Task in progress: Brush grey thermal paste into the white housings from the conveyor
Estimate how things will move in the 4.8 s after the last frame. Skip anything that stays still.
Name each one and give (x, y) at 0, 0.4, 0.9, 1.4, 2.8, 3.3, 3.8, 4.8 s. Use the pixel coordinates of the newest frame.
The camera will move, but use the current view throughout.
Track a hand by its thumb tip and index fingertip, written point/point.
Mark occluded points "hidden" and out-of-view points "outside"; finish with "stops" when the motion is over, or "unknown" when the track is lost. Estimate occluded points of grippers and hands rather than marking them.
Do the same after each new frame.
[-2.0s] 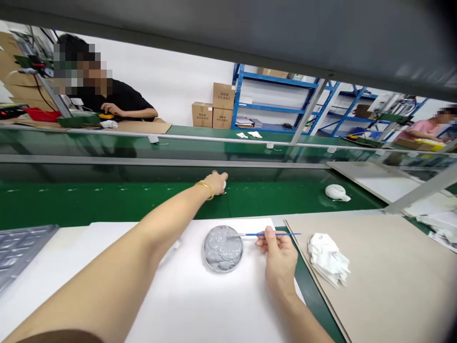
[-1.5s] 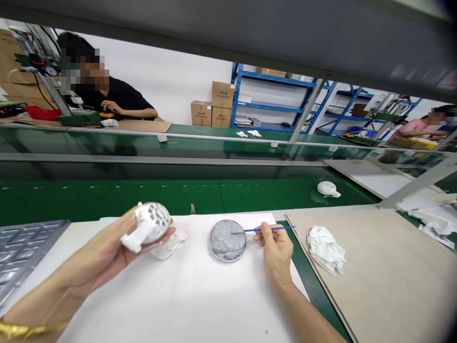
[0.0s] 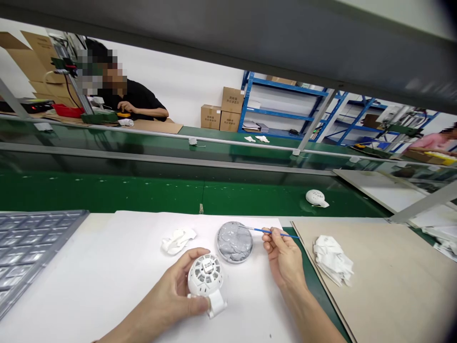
thin blue brush: (270, 232) (268, 235) (250, 254) (252, 256) hidden (280, 232) (273, 236) (272, 231)
round white housing: (206, 276) (205, 273) (206, 275) (204, 276) outside (4, 228) (23, 223) hidden
round white housing: (315, 197) (315, 197) (315, 197) (315, 197) (315, 197) (315, 197) (315, 197) (239, 187)
left hand: (214, 299)/(211, 255) (214, 303)/(210, 254) (217, 305)/(212, 256) (217, 308)/(212, 259) (5, 231)/outside unknown
right hand: (273, 229)/(272, 230) (274, 230)/(272, 234) (256, 245)/(252, 252) (254, 249)/(251, 255) unknown

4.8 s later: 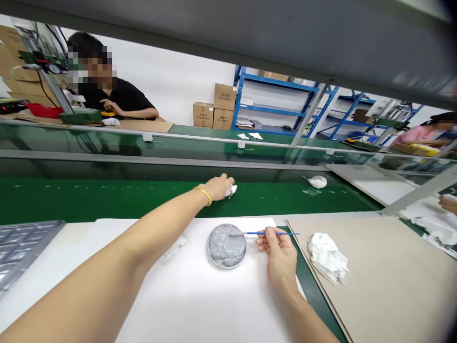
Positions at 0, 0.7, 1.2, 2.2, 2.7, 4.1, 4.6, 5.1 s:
thin blue brush: (266, 233) (266, 235) (262, 242) (256, 257) (260, 250) hidden (269, 237) (269, 238)
round white housing: (229, 189) (175, 282) (186, 287) (179, 293) (166, 314) outside outside outside
left hand: (232, 192)/(233, 185) (186, 290)/(183, 247) (202, 305)/(194, 254) (197, 315)/(194, 261) (181, 316)/(182, 280) outside unknown
right hand: (268, 229)/(268, 230) (267, 227)/(266, 234) (266, 233)/(266, 241) (261, 248)/(259, 256) (265, 240)/(266, 248) unknown

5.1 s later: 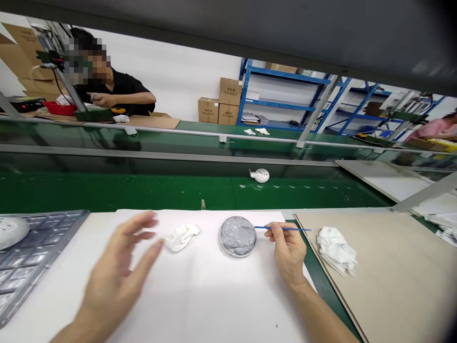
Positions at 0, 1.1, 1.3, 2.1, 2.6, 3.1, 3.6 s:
thin blue brush: (278, 229) (274, 224) (272, 224) (276, 224) (267, 235) (251, 256) (248, 258)
round white housing: (261, 175) (261, 175) (249, 180) (191, 201) (202, 279) (197, 280) (195, 281)
right hand: (275, 226)/(273, 227) (277, 218)/(274, 223) (277, 218)/(274, 223) (281, 217)/(279, 224) (272, 228)/(271, 233) (253, 249)/(249, 255) (250, 252)/(247, 257)

